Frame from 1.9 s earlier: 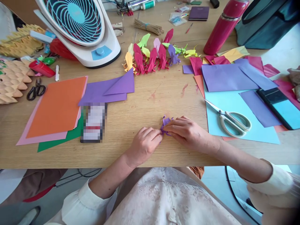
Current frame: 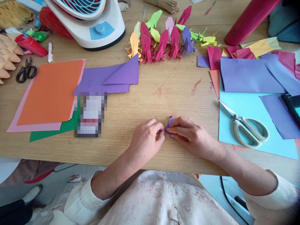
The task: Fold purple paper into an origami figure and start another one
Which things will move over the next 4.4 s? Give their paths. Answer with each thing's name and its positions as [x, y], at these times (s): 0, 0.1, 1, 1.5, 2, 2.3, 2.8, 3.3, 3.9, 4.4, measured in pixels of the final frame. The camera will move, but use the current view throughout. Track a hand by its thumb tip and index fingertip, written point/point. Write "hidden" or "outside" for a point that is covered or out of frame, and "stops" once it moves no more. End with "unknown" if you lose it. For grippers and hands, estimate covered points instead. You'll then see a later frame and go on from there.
left hand: [160, 132]/[162, 135] [160, 133]/[162, 134] [159, 131]/[162, 134] [159, 136]/[165, 133] [160, 144]/[167, 135] [160, 144]/[167, 135] [160, 144]/[167, 134] [161, 145]/[169, 135] [165, 147]/[172, 136] [167, 153]/[170, 136]
right hand: [173, 134]/[166, 134] [173, 134]/[166, 134] [175, 134]/[164, 133] [177, 140]/[168, 139] [179, 134]/[172, 133] [176, 139]/[171, 136] [178, 139]/[175, 141] [180, 147]/[175, 142] [173, 148]/[171, 141] [170, 148]/[169, 144]

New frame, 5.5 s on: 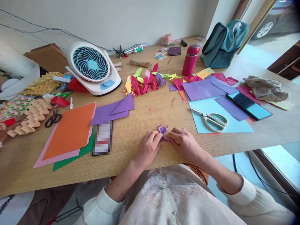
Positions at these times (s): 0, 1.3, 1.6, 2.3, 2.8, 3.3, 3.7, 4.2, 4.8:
purple origami frog: [163, 131] [160, 111] [156, 111] [153, 116] [150, 117] [151, 117] [150, 117] [149, 117] [145, 115]
left hand: [161, 141]/[164, 136] [158, 115]/[156, 115] [157, 116]/[155, 116] [158, 120]/[158, 119] [158, 121]/[156, 120] [157, 121]/[153, 127] [156, 121]/[153, 126] [155, 121]/[151, 126] [153, 119]/[154, 123]
right hand: [169, 137]/[167, 140] [165, 114]/[166, 116] [159, 115]/[163, 118] [157, 119]/[160, 123] [158, 118]/[159, 119] [157, 119]/[160, 121] [157, 119]/[160, 122] [158, 119]/[161, 122] [160, 127]/[155, 130]

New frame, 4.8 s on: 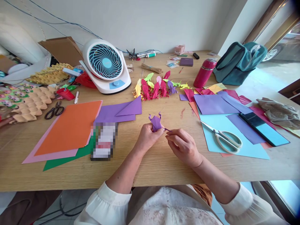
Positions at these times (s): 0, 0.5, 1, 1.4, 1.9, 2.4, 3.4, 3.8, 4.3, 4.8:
purple origami frog: [156, 123] [163, 129] [164, 130] [160, 127] [157, 127] [157, 128] [156, 127] [156, 127] [157, 129] [158, 130]
left hand: [164, 129]/[164, 133] [167, 130]/[167, 133] [167, 131]/[169, 134] [168, 131]/[171, 133] [168, 129]/[167, 133] [169, 129]/[167, 133] [168, 128]/[167, 133] [170, 129]/[167, 132] [167, 129]/[168, 133] [169, 130]/[171, 132]
right hand: [171, 139]/[166, 141] [176, 124]/[173, 135] [171, 133]/[173, 138] [169, 132]/[173, 137] [168, 133]/[169, 136] [168, 132]/[170, 137] [171, 133]/[170, 135] [172, 132]/[171, 135] [169, 132]/[168, 134] [169, 131]/[171, 133]

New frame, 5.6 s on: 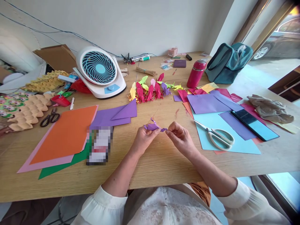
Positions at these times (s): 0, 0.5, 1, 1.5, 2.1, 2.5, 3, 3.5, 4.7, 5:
purple origami frog: [152, 127] [152, 126] [152, 127] [152, 130] [154, 126] [158, 126] [165, 125] [167, 127] [168, 128] [169, 126]
left hand: [162, 129]/[161, 131] [161, 130]/[161, 130] [161, 130]/[162, 131] [160, 132]/[161, 135] [161, 129]/[161, 130] [161, 128]/[161, 127] [159, 127]/[161, 133] [162, 134]/[162, 134] [156, 133]/[158, 134] [158, 132]/[159, 135]
right hand: [166, 130]/[171, 136] [164, 131]/[169, 136] [164, 131]/[168, 134] [163, 132]/[165, 135] [164, 130]/[166, 133] [163, 131]/[164, 133] [163, 130]/[167, 133] [161, 132]/[165, 131] [161, 133]/[163, 136] [161, 131]/[166, 136]

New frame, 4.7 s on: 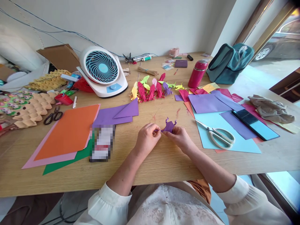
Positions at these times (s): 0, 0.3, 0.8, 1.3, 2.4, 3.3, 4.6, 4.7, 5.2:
left hand: [157, 131]/[160, 133] [160, 130]/[161, 133] [162, 131]/[164, 132] [165, 132]/[163, 134] [165, 132]/[162, 135] [167, 133]/[166, 136] [168, 131]/[167, 134] stops
right hand: [162, 132]/[164, 134] [163, 130]/[168, 134] [167, 128]/[167, 132] [167, 127]/[167, 132] [166, 129]/[168, 132] stops

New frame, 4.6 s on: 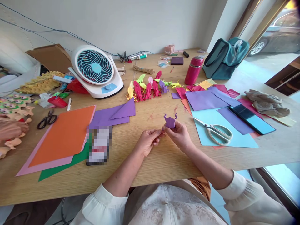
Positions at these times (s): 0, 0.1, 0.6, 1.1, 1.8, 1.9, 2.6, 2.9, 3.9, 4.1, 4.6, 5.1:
left hand: [165, 130]/[164, 133] [164, 130]/[163, 133] [165, 131]/[162, 133] [164, 130]/[162, 132] [159, 133]/[158, 133] [159, 133]/[157, 133] [162, 131]/[159, 132] [164, 133]/[162, 133] [166, 131]/[162, 132] [165, 131]/[162, 133] [164, 132]/[161, 133] [162, 130]/[160, 133]
right hand: [163, 127]/[167, 129] [162, 127]/[166, 129] [162, 127]/[166, 129] [161, 127]/[165, 129] [166, 122]/[165, 129] [166, 122]/[165, 129] [161, 129]/[162, 130] [161, 129]/[164, 132] [163, 125]/[166, 131] [163, 124]/[167, 131] [162, 128]/[164, 131] [161, 129]/[165, 133]

